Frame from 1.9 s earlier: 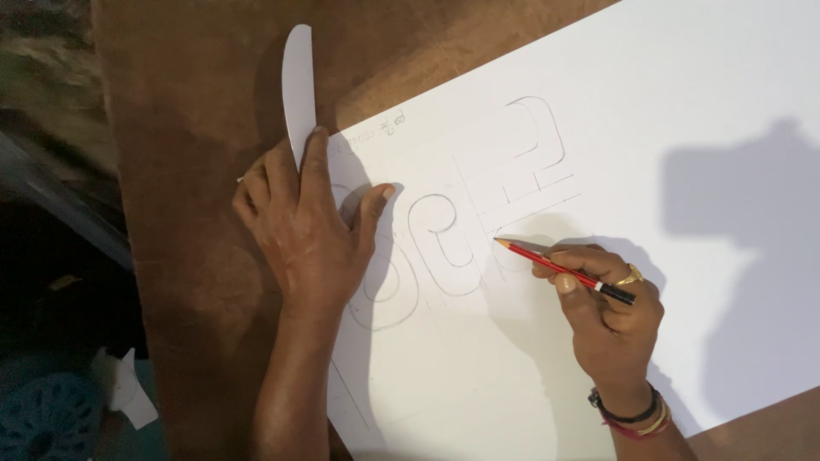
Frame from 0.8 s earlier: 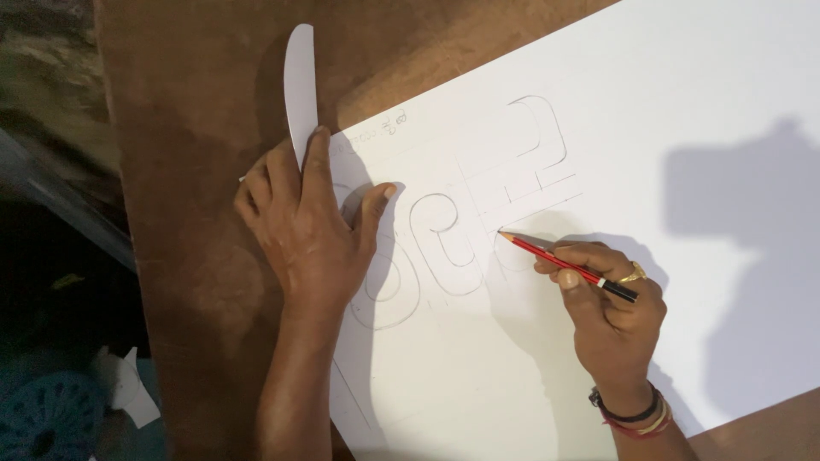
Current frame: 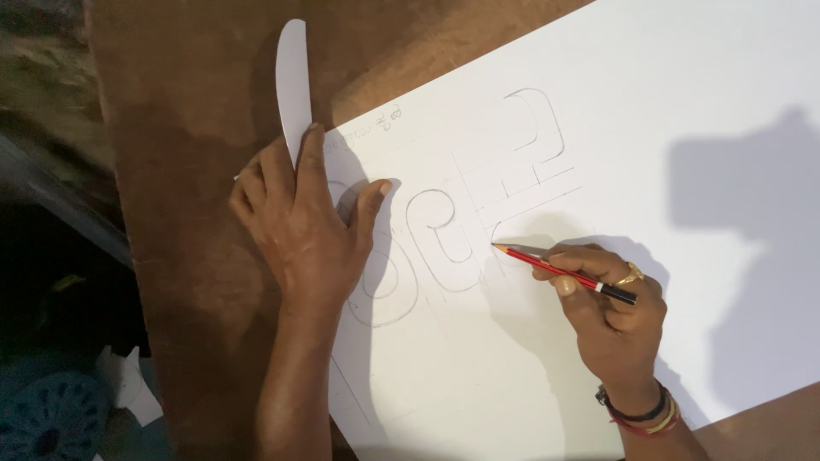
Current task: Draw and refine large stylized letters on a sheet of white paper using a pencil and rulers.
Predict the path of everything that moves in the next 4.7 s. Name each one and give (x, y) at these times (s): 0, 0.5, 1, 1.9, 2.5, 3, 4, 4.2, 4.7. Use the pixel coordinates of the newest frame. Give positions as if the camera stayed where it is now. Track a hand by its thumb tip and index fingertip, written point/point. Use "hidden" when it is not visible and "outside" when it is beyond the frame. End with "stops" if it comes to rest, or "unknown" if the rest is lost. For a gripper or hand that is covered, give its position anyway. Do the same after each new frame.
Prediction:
red and black pencil: (564, 273) (567, 281) (574, 289) (584, 300) (595, 299) (601, 298) (627, 261) (640, 236) (636, 236)
right hand: (560, 275)/(555, 262) (564, 282)/(556, 270) (572, 291)/(567, 276) (584, 300)/(580, 284) (591, 301)/(589, 286) (597, 299)/(597, 286) (618, 269)/(615, 251) (641, 238)/(638, 226) (633, 238)/(630, 225)

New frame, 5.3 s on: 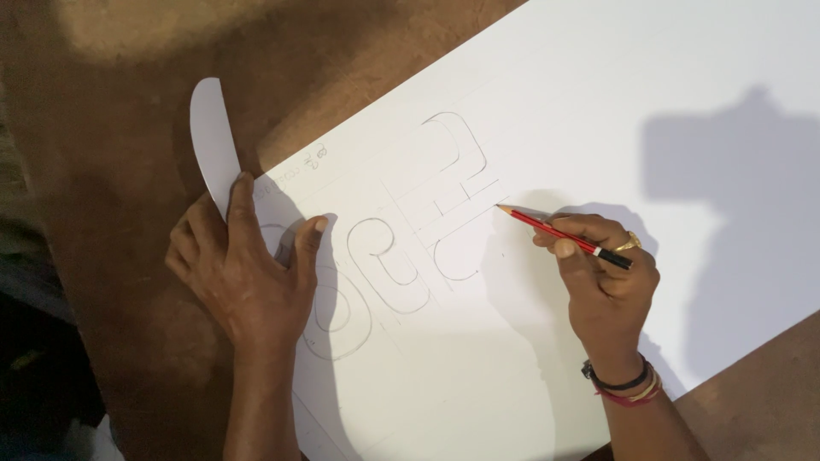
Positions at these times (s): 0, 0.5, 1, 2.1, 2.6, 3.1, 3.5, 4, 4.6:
red and black pencil: (564, 234) (573, 235) (577, 241) (584, 258) (582, 265) (564, 285) (540, 278) (532, 264) (556, 268)
curved white paper strip: (214, 146) (213, 146) (213, 148) (211, 148) (215, 148) (220, 145) (204, 98) (219, 48) (238, 61)
large white sheet with sketched letters: (532, 174) (528, 172) (525, 173) (523, 172) (522, 171) (528, 171) (527, 149) (512, 147) (525, 159)
left hand: (325, 221)/(242, 186) (325, 218)/(242, 185) (324, 219)/(241, 187) (323, 218)/(241, 184) (324, 216)/(244, 186) (318, 221)/(245, 183) (305, 190)/(231, 140) (314, 146)/(245, 95) (328, 151)/(261, 104)
right hand: (562, 237)/(557, 226) (571, 236)/(567, 225) (577, 241)/(572, 231) (582, 260)/(578, 248) (579, 268)/(576, 256) (562, 293)/(557, 274) (513, 327)/(524, 292) (507, 301)/(508, 271) (549, 268)/(548, 256)

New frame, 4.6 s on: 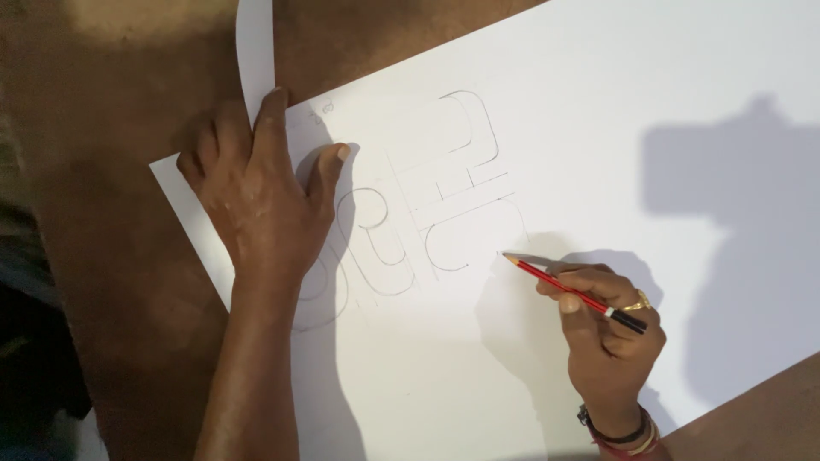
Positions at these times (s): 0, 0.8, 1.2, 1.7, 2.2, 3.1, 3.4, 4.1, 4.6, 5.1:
red and black pencil: (574, 291) (578, 288) (574, 290) (581, 288) (593, 280) (591, 223) stops
large white sheet with sketched letters: (551, 175) (556, 171) (556, 173) (557, 171) (557, 169) (558, 169) stops
right hand: (567, 290)/(567, 278) (569, 287)/(569, 275) (566, 289)/(567, 276) (574, 287)/(573, 275) (582, 279)/(582, 269) (585, 221)/(584, 212) (577, 221)/(573, 215) (579, 220)/(577, 213) (589, 219)/(589, 213) (585, 221)/(585, 213)

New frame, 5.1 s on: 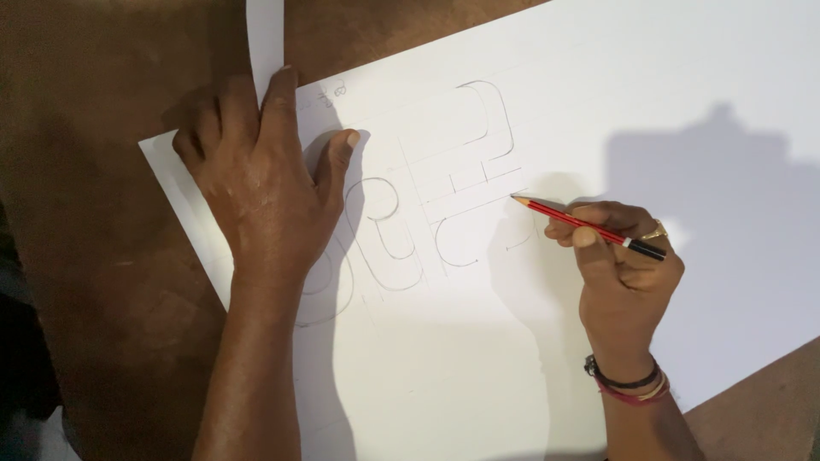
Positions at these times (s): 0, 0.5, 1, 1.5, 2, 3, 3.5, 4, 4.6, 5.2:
red and black pencil: (588, 227) (592, 226) (600, 230) (602, 239) (603, 247) (601, 267) (593, 276) (564, 292) (537, 302) (550, 301)
curved white paper strip: (265, 35) (266, 34) (264, 34) (260, 40) (261, 45) (261, 49) (263, 55) (261, 59) (268, 66) (270, 67)
left hand: (353, 137)/(284, 80) (351, 138)/(283, 82) (349, 140)/(281, 84) (349, 140)/(280, 90) (345, 144)/(280, 94) (344, 146)/(278, 95) (342, 149)/(280, 98) (341, 152)/(278, 101) (351, 150)/(285, 104) (349, 156)/(286, 106)
right hand: (585, 224)/(585, 217) (587, 224)/(586, 217) (595, 229)/(595, 225) (596, 238)/(596, 232) (598, 246)/(600, 237) (596, 266)/(594, 257) (586, 275)/(585, 265) (553, 292)/(553, 280) (530, 301)/(530, 288) (545, 300)/(543, 286)

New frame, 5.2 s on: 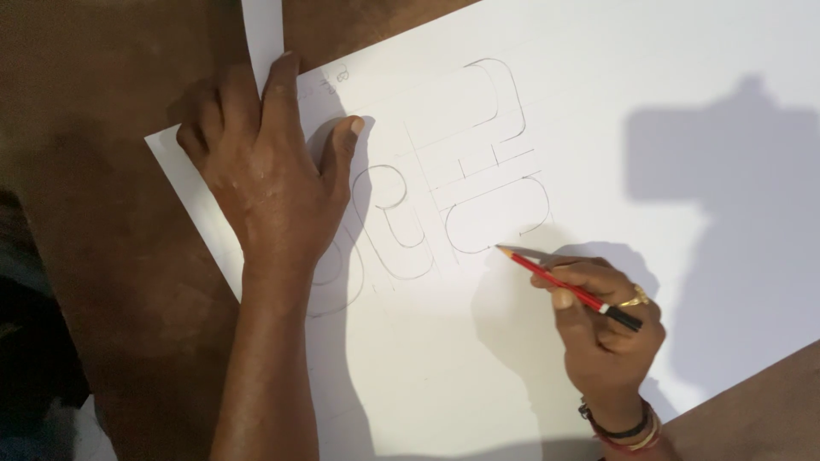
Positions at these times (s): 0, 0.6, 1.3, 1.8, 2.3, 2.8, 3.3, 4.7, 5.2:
red and black pencil: (569, 287) (601, 278) (594, 283) (598, 285) (574, 274) (536, 234) (533, 234) (517, 252) (523, 266)
curved white paper strip: (263, 28) (269, 32) (239, 8) (396, 301) (311, 281) (320, 276) (324, 271) (327, 267) (327, 265)
large white sheet with sketched letters: (578, 150) (579, 151) (595, 163) (597, 157) (611, 207) (585, 204) (576, 197) stops
left hand: (353, 129)/(283, 73) (358, 129)/(287, 74) (335, 142)/(262, 70) (438, 399)/(389, 347) (371, 380)/(310, 333) (382, 374)/(318, 327) (385, 368)/(324, 321) (384, 363)/(326, 316) (384, 361)/(326, 313)
right hand: (563, 286)/(562, 271) (587, 277)/(588, 266) (572, 292)/(561, 269) (563, 302)/(560, 272) (566, 279)/(546, 256) (527, 235)/(520, 221) (521, 234)/(516, 221) (506, 253)/(499, 239) (514, 267)/(507, 252)

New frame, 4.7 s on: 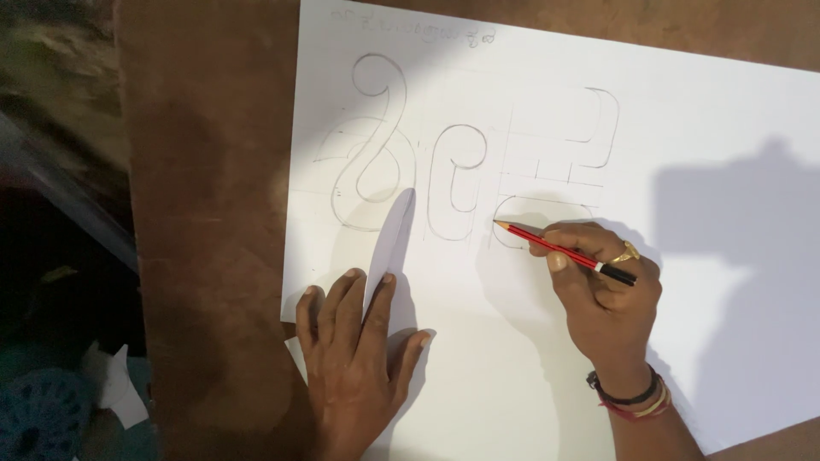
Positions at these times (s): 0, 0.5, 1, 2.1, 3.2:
red and black pencil: (565, 251) (569, 265) (579, 275) (597, 280) (744, 321)
curved white paper strip: (391, 241) (391, 239) (391, 238) (391, 237) (331, 231)
large white sheet with sketched letters: (625, 207) (629, 205) (630, 207) (628, 206) (671, 193)
left hand: (426, 335)/(384, 283) (427, 332)/(385, 280) (429, 332)/(387, 279) (429, 330)/(385, 277) (385, 326)/(335, 271)
right hand: (555, 250)/(550, 237) (560, 264)/(555, 249) (569, 274)/(564, 260) (587, 279)/(584, 265) (686, 328)/(713, 300)

